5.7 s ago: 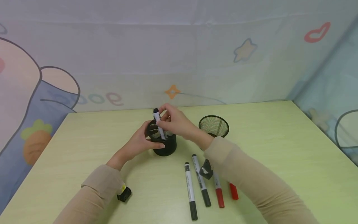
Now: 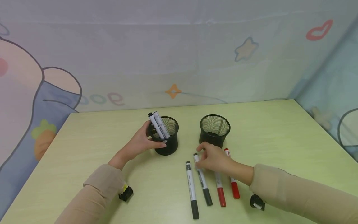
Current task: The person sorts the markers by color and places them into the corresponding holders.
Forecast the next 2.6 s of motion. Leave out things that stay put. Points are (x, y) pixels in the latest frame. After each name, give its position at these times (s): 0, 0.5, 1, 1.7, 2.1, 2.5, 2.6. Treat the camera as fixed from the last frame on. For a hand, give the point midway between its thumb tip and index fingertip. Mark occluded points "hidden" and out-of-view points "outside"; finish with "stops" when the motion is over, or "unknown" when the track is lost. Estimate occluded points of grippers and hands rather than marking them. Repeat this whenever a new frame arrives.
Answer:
white marker with black cap: (202, 179) (203, 179) (204, 178) (204, 178) (201, 174) (200, 171) (200, 169)

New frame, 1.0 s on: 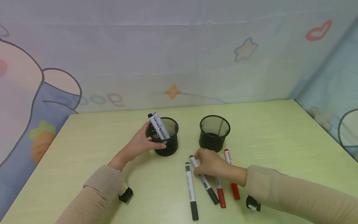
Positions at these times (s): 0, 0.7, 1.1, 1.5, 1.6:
white marker with black cap: (204, 179) (204, 179) (201, 175) (200, 172) (200, 170)
right hand: (193, 162) (191, 162) (190, 158) (189, 154) (189, 153)

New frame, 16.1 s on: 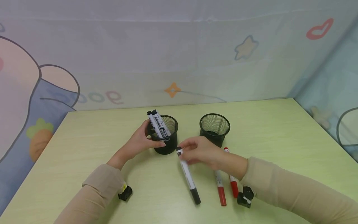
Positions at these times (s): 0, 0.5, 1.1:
white marker with black cap: (189, 175) (188, 170) (187, 159)
right hand: (178, 151) (179, 145) (180, 135)

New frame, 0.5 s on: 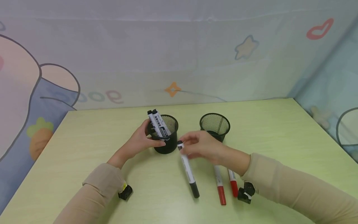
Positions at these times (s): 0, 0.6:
white marker with black cap: (188, 169) (187, 158)
right hand: (179, 145) (180, 135)

